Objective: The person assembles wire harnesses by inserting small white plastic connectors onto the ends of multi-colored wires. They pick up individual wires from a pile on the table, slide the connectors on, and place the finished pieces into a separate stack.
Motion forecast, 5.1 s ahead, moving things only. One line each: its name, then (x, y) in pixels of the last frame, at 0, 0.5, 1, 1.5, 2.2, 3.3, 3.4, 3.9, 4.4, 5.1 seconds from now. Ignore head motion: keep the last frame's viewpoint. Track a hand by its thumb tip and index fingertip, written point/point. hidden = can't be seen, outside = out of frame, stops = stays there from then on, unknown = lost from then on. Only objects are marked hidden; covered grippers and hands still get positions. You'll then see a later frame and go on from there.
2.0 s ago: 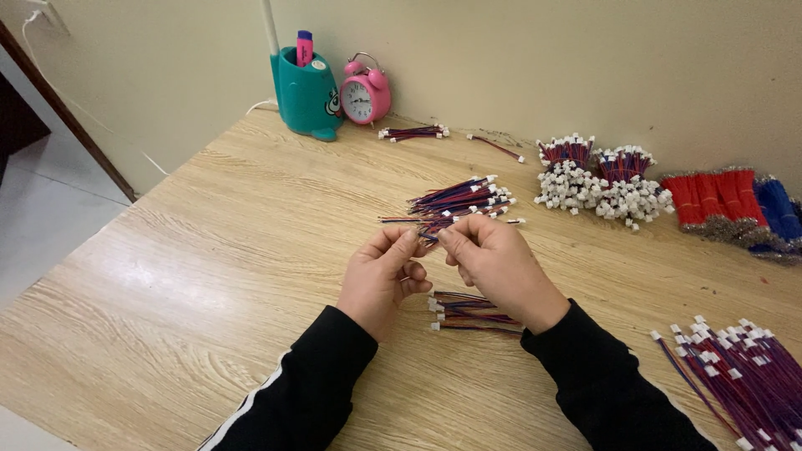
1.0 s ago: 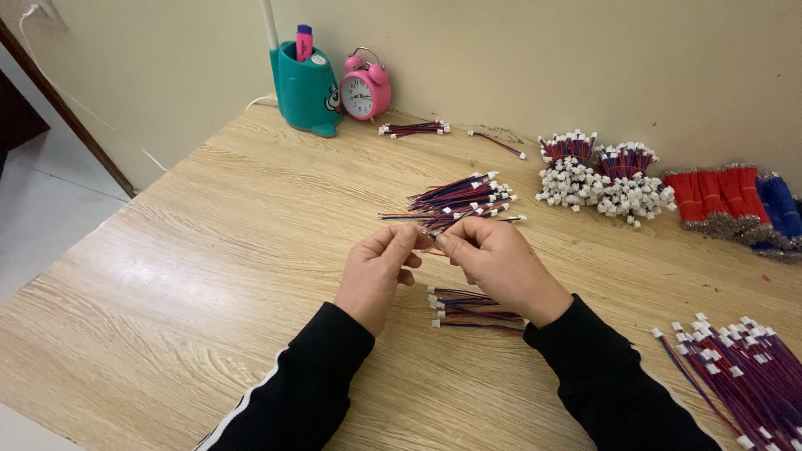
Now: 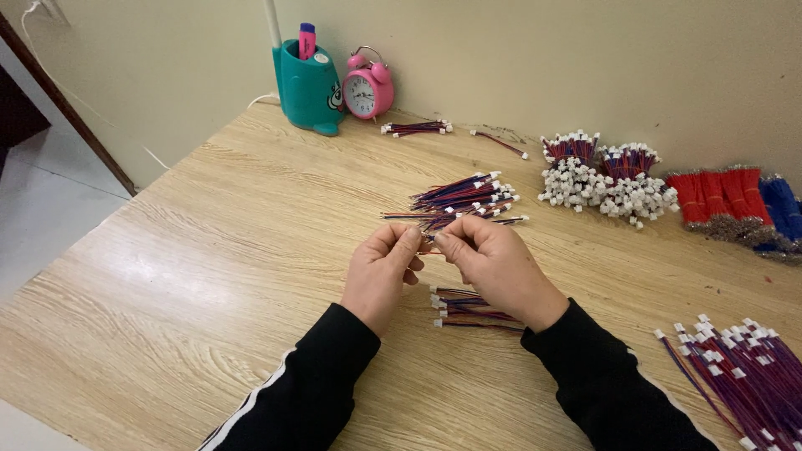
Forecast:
multi-colored wire set: (431, 239) (435, 239) (432, 240) (431, 248) (427, 266) (436, 254) (436, 254) (435, 254) (432, 258) (452, 255)
left hand: (416, 229)/(424, 239) (424, 232)/(426, 239) (420, 235)/(424, 242) (367, 203)/(373, 204) (396, 275)/(386, 265) (418, 256)/(424, 244) (417, 255)/(424, 244) (418, 257)/(424, 244) (417, 257)/(423, 248) (412, 249)/(419, 240)
right hand: (442, 238)/(439, 249) (448, 241)/(445, 252) (443, 241)/(441, 248) (440, 251)/(439, 254) (437, 268)/(433, 273) (445, 254)/(445, 258) (445, 255)/(444, 259) (444, 258)/(443, 262) (436, 257)/(437, 262) (427, 257)/(425, 257)

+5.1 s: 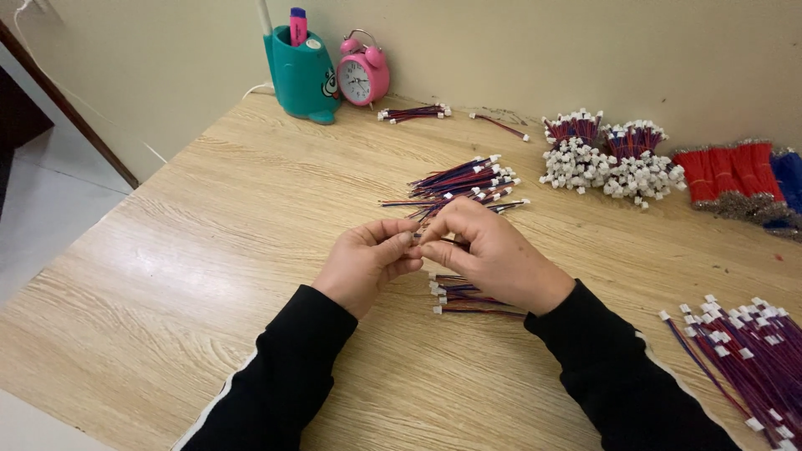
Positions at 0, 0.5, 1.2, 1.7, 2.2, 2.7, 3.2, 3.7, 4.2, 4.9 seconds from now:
multi-colored wire set: (449, 242) (443, 239) (441, 240) (441, 238) (451, 245) (468, 272) stops
multi-colored wire set: hidden hidden hidden hidden hidden hidden (455, 212) (439, 210) (457, 189) (429, 230)
small white plastic connector: (415, 237) (416, 239) (417, 240) (416, 240) (422, 245) (439, 275) (439, 275) (439, 275) (439, 275) hidden
left hand: (409, 237)/(416, 227) (411, 237)/(417, 229) (411, 239)/(418, 231) (412, 240)/(418, 231) (419, 242)/(425, 234) (437, 262)/(445, 255) (428, 256)/(440, 249) (424, 254)/(434, 248) (421, 247)/(431, 240) (426, 235)/(429, 222)
right hand: (422, 244)/(420, 244) (435, 240)/(439, 244) (433, 239)/(438, 244) (434, 239)/(439, 240) (434, 245)/(440, 248) (457, 193)/(454, 189) (485, 206)/(479, 201) (472, 203)/(469, 201) (496, 194)/(483, 179) (436, 228)/(426, 202)

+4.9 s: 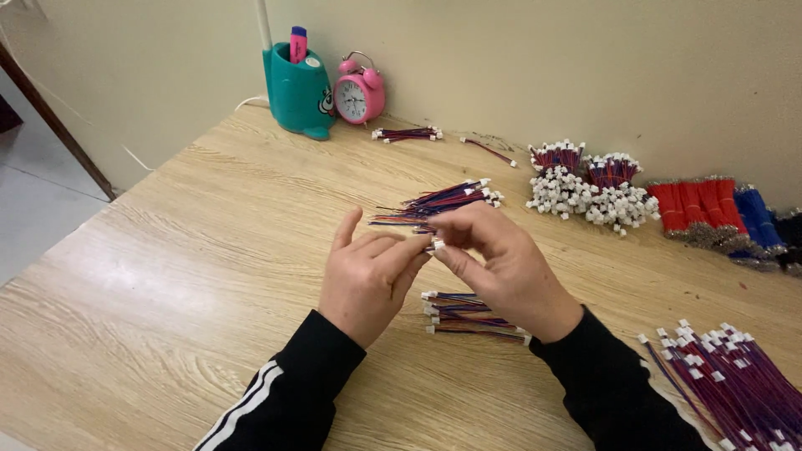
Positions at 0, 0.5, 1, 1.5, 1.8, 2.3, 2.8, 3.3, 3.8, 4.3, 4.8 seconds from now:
multi-colored wire set: (427, 248) (421, 253) (441, 245) (436, 263) (433, 269) (433, 256) (428, 259) (425, 257) (422, 249) (426, 262) (425, 268)
left hand: (426, 254)/(429, 241) (433, 263)/(430, 234) (416, 254)/(426, 255) (416, 266)/(423, 268) (422, 270)/(425, 273) (412, 255)/(416, 251) (416, 256)/(417, 257) (409, 252)/(416, 256) (416, 249)/(414, 249) (361, 257)/(362, 247) (371, 259)/(368, 255)
right hand: (438, 247)/(429, 222) (448, 246)/(441, 231) (470, 240)/(461, 228) (447, 252)/(443, 247) (442, 273)/(434, 276) (449, 259)/(446, 269) (447, 261)/(443, 269) (439, 262)/(438, 261) (435, 258)/(423, 249) (440, 269)/(437, 271) (434, 270)/(432, 274)

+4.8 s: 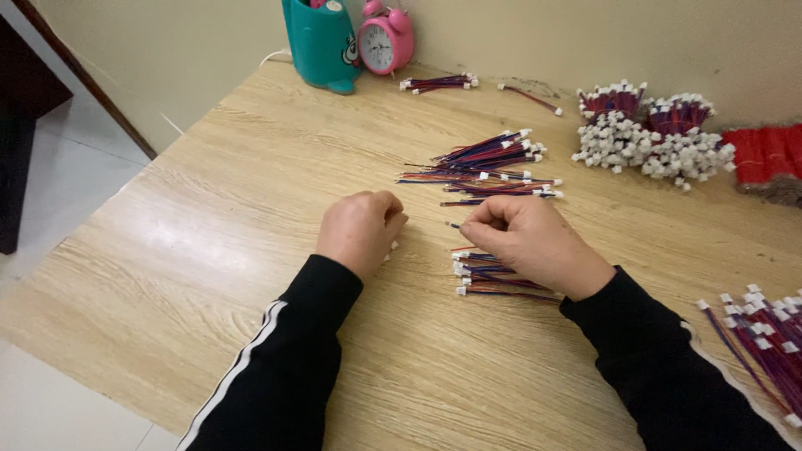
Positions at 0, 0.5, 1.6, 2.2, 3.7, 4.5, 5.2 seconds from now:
multi-colored wire set: (456, 227) (466, 224) (466, 224) (464, 225) (478, 225) (467, 221) (479, 223)
left hand: (399, 217)/(396, 214) (444, 227)/(450, 215) (444, 220)/(447, 218) (442, 217)/(451, 215) (438, 213)/(443, 208) (440, 215)/(443, 207) (450, 219)/(447, 207)
right hand: (466, 229)/(464, 232) (470, 227)/(469, 231) (472, 225)/(471, 230) (469, 228)/(470, 232) (460, 229)/(456, 229) (471, 227)/(481, 233) (484, 211)/(477, 205)

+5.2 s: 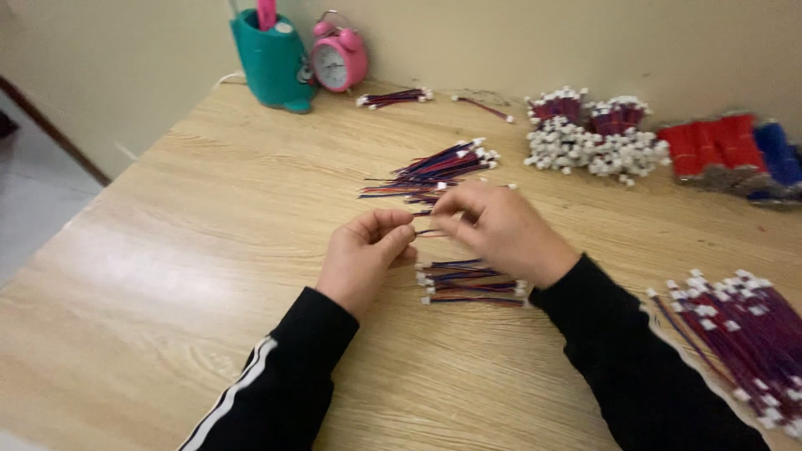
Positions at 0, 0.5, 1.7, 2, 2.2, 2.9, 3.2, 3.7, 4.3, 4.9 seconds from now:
multi-colored wire set: (432, 233) (460, 255) (460, 255) (460, 255) (460, 255) (460, 255) (460, 255) (460, 255) (460, 255) hidden
multi-colored wire set: hidden (454, 201) (458, 196) (459, 164) (430, 186) (436, 214) (420, 235) stops
small white plastic connector: (412, 232) (422, 257) (422, 257) (422, 257) (422, 257) (422, 257) (422, 257) (422, 257) (422, 257) hidden
left hand: (411, 229)/(408, 219) (421, 247)/(428, 239) (410, 241)/(419, 232) (399, 222)/(402, 196) (410, 218)/(407, 185) (392, 232)/(397, 232) (407, 239)/(411, 240) (409, 232)/(409, 228) (408, 228)/(409, 226) (361, 250)/(358, 239)
right hand: (440, 220)/(434, 215) (503, 209)/(498, 201) (502, 203)/(499, 196) (495, 179)/(498, 155) (460, 199)/(458, 168) (479, 199)/(466, 176) (427, 230)/(428, 229) (433, 226)/(428, 229) (427, 226)/(420, 231) (432, 235)/(435, 241)

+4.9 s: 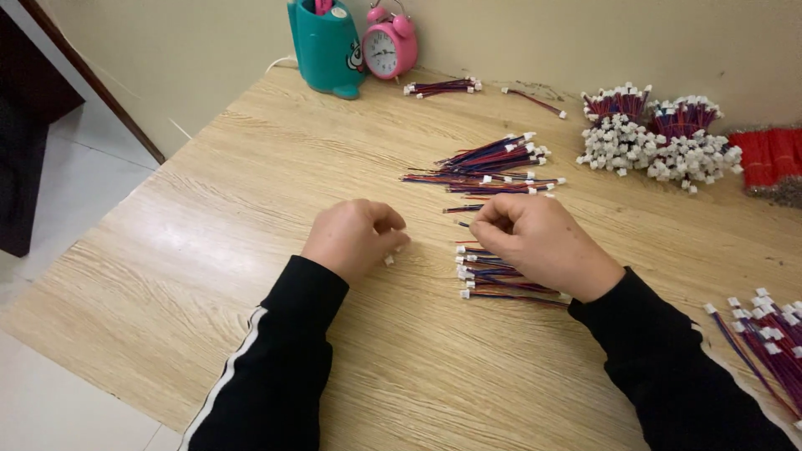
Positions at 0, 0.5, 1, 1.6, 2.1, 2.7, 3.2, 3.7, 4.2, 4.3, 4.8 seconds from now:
left hand: (402, 238)/(399, 227) (412, 243)/(407, 237) (448, 234)/(448, 221) (447, 229)/(447, 216) (449, 233)/(450, 216) (451, 235)/(452, 218) stops

